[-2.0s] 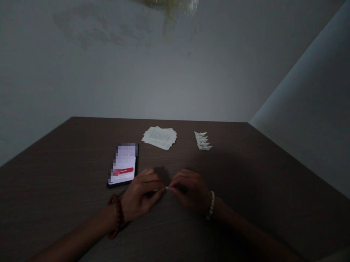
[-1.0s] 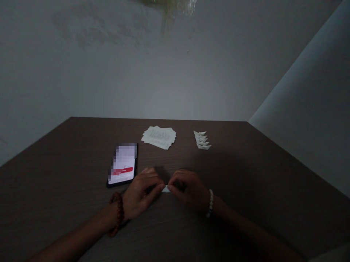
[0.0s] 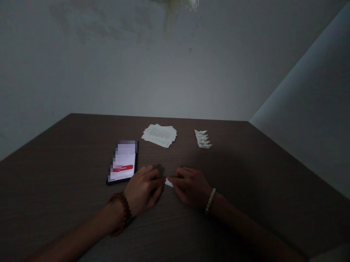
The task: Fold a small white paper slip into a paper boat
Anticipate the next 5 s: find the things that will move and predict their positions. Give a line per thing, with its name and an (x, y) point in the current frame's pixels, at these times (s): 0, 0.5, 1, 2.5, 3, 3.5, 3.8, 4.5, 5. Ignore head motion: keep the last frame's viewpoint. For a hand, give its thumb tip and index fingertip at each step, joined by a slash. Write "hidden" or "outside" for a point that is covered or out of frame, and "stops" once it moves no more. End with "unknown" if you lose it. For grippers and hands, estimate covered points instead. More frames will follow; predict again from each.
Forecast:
left hand: (162, 184)/(165, 186) (164, 187)/(165, 187) (163, 187)/(162, 191) (164, 192)/(174, 186) (163, 192)/(172, 185) (166, 187)/(173, 181) (165, 185)/(172, 181) (166, 185)/(172, 183) (166, 185)/(171, 184)
right hand: (175, 185)/(169, 183) (176, 186)/(169, 183) (178, 189)/(169, 182) (186, 190)/(176, 178) (186, 188)/(178, 179) (183, 181)/(178, 180) (182, 179)/(179, 181) (184, 184)/(183, 186) (183, 186)/(179, 184)

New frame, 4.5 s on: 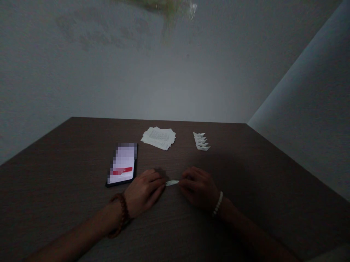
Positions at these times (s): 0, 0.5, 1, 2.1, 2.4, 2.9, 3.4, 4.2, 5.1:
left hand: (164, 186)/(170, 184) (164, 186)/(169, 185) (164, 187)/(169, 186) (164, 193)/(170, 185) (164, 191)/(165, 190) (164, 190)/(163, 191) (164, 189)/(164, 191) (163, 182)/(160, 188) (165, 184)/(166, 184)
right hand: (181, 185)/(180, 187) (181, 187)/(176, 186) (183, 181)/(181, 181) (182, 190)/(174, 182) (183, 190)/(180, 184) (182, 188)/(178, 184) (180, 190)/(174, 182) (174, 180)/(173, 181) (178, 178)/(172, 178)

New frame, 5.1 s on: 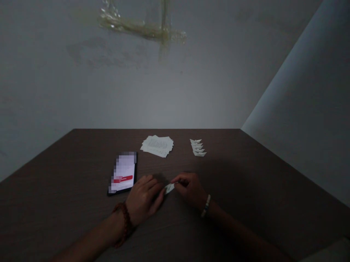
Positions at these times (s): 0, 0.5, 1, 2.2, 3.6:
small folded white paper slip: (169, 188) (171, 187) (170, 187) (169, 187) (169, 179)
left hand: (164, 190)/(165, 190) (166, 189)/(165, 194) (167, 188)/(165, 195) (168, 184)/(168, 189) (163, 179)/(165, 179)
right hand: (176, 185)/(171, 184) (176, 185)/(170, 184) (174, 181)/(169, 179) (173, 184)/(170, 178) (175, 180)/(171, 176)

